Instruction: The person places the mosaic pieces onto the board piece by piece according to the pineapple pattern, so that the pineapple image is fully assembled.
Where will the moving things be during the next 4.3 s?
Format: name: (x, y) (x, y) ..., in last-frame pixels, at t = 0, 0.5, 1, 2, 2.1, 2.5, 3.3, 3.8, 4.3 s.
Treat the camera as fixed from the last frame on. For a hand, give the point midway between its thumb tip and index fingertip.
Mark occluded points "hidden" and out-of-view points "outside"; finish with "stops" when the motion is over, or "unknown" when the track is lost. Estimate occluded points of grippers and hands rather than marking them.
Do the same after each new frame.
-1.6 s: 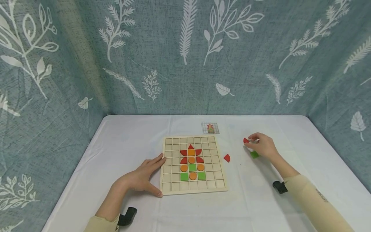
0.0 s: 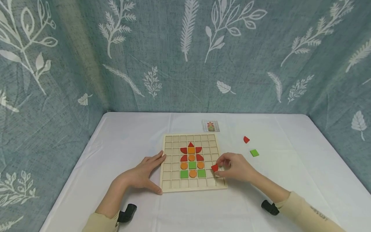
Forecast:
red quarter-circle mosaic piece: (214, 168) (204, 180) stops
right hand: (208, 168) (197, 180) (196, 181) (192, 181) (192, 181) (193, 181) (218, 156) (246, 151) (247, 152)

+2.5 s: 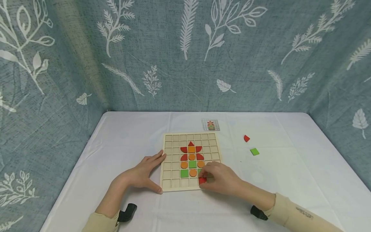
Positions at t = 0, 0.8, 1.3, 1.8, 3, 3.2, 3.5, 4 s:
green square mosaic piece: (254, 151) (254, 151) (254, 151) (253, 150) (201, 170) (195, 179) (194, 182) (195, 182)
right hand: (193, 180) (219, 156) (247, 150) (247, 151) (197, 170) (191, 177) stops

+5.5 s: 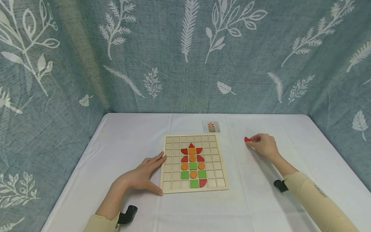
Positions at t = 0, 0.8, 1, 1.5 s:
red quarter-circle mosaic piece: (247, 139) (215, 155) (203, 165) (187, 183)
right hand: (240, 141) (210, 156) (198, 165) (183, 183)

